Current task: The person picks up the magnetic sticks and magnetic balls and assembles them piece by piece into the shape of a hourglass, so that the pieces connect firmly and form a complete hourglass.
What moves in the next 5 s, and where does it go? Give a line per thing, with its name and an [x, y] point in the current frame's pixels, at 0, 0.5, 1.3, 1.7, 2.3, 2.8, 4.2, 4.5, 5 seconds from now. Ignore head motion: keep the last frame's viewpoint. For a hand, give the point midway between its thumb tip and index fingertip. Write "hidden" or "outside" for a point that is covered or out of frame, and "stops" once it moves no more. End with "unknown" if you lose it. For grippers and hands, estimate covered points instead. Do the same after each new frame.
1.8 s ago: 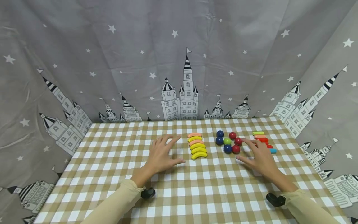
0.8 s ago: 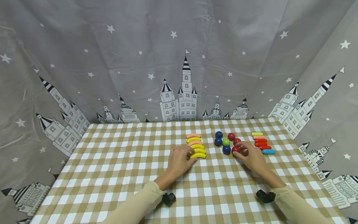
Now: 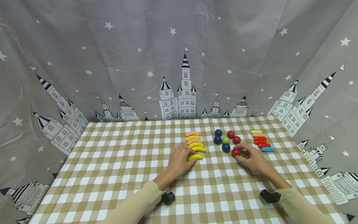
yellow curved magnetic stick: [195, 156] [194, 157] [186, 157] [178, 158] [176, 161] [177, 162] [178, 167] stops
red magnetic ball: [235, 152] [236, 153] [224, 156] [210, 158] [195, 162] [190, 162] [187, 163] stops
left hand: [190, 156] [188, 157] [181, 157] [173, 158] [171, 161] [172, 164] [173, 167] [174, 166] [182, 161]
right hand: [227, 153] [227, 153] [215, 157] [203, 159] [187, 161] [182, 161] [189, 153] [192, 149] [193, 150]

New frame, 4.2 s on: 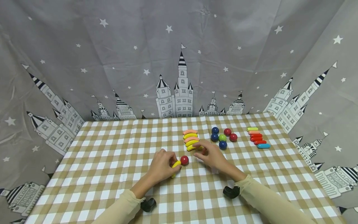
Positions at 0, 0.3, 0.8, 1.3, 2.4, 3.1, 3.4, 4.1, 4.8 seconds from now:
yellow curved magnetic stick: [175, 166] [175, 166] [175, 167] [175, 166] [174, 169] [174, 170] [175, 171] [176, 175] [176, 175]
yellow curved magnetic stick: [194, 147] [194, 147] [195, 147] [200, 152] [203, 152] [199, 155] [196, 156] stops
left hand: [171, 165] [172, 164] [180, 159] stops
right hand: [187, 150] [190, 147] [190, 148] [194, 153] [193, 152] [191, 155] [187, 157] [184, 158] [196, 151]

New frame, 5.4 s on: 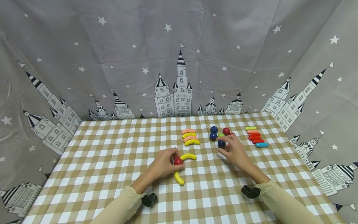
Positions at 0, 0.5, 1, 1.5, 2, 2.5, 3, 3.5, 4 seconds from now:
red magnetic ball: [178, 162] [177, 163] [175, 164] [178, 169] stops
yellow curved magnetic stick: [189, 156] [187, 156] [183, 157] stops
dark blue magnetic ball: [222, 144] [222, 144] [222, 146] [222, 147] [223, 148] [218, 147] [205, 152] [196, 155] [193, 155]
left hand: [176, 162] [175, 164] [173, 162] [179, 155] stops
right hand: [210, 145] [212, 144] [213, 146] [215, 147] [215, 148] [211, 148] [197, 153] [188, 156] [185, 155]

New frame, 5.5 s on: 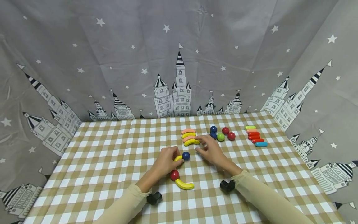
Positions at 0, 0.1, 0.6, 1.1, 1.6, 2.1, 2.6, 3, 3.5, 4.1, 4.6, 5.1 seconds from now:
yellow curved magnetic stick: [184, 185] [185, 186] [189, 187] [189, 187] [194, 185] [194, 185] [198, 181] [198, 180] [198, 180] [198, 180] [205, 176] [207, 176]
red magnetic ball: [175, 175] [175, 176] [177, 179] [177, 179] [181, 179] [181, 180] [184, 178] [185, 178] [185, 178] [185, 178] [193, 179] [195, 180]
yellow curved magnetic stick: [177, 159] [177, 160] [175, 164] [175, 164] [176, 167] [176, 167] [177, 167] [177, 167] [178, 168] [178, 168] [182, 173] [184, 174]
yellow curved magnetic stick: [192, 142] [192, 142] [192, 143] [196, 146] [201, 149] [202, 150] [203, 149] [199, 151] [195, 154] [192, 154] stops
right hand: [188, 143] [188, 143] [186, 143] [190, 146] [195, 149] [193, 149] [194, 149] [192, 152] [187, 154] [184, 154] stops

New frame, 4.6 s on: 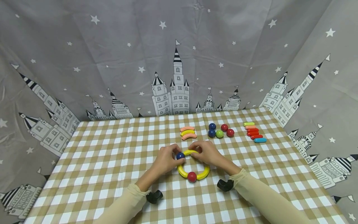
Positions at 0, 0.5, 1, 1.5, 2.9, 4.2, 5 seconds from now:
yellow curved magnetic stick: [181, 170] [183, 172] [183, 172] [184, 174] [185, 176] stops
dark blue magnetic ball: [180, 156] [181, 158] [181, 159] [181, 159] [179, 161] hidden [180, 167]
red magnetic ball: [230, 133] [230, 133] [230, 133] hidden [231, 133] [231, 135] [216, 142]
left hand: [177, 156] [177, 158] [177, 158] [177, 159] [177, 160] [184, 152] [182, 152]
right hand: [183, 152] [183, 152] [191, 147] [209, 138] [222, 132] [223, 134] [209, 143]

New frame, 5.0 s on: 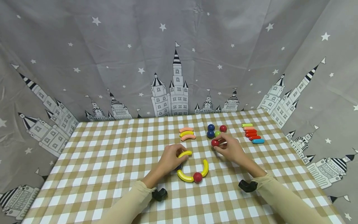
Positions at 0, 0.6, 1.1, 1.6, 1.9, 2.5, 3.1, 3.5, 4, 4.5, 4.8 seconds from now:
yellow curved magnetic stick: [206, 168] [206, 169] [206, 169] [205, 169] [205, 169] [204, 167] [203, 165] [204, 158] [204, 153] [203, 152] [202, 151]
red magnetic ball: [197, 177] [197, 177] [197, 177] [198, 177] [198, 177] [197, 176] [197, 175] [204, 171] [208, 165] stops
yellow curved magnetic stick: [185, 177] [184, 177] [184, 177] [184, 177] [184, 177] [184, 179] [184, 179] [193, 179] [201, 176] stops
dark blue magnetic ball: [179, 167] [179, 167] [179, 167] [179, 167] [179, 168] [175, 169] [175, 170] [181, 173] [188, 175] stops
yellow curved magnetic stick: [185, 153] [185, 153] [185, 153] [185, 153] [185, 153] [181, 154] [181, 155] [180, 158] [182, 163] stops
red magnetic ball: [215, 142] [203, 151] [197, 153] [195, 153] [195, 154] [190, 153] stops
right hand: [208, 144] [196, 152] [190, 154] [188, 154] [188, 154] [194, 154] [193, 159] [194, 155] [193, 150] stops

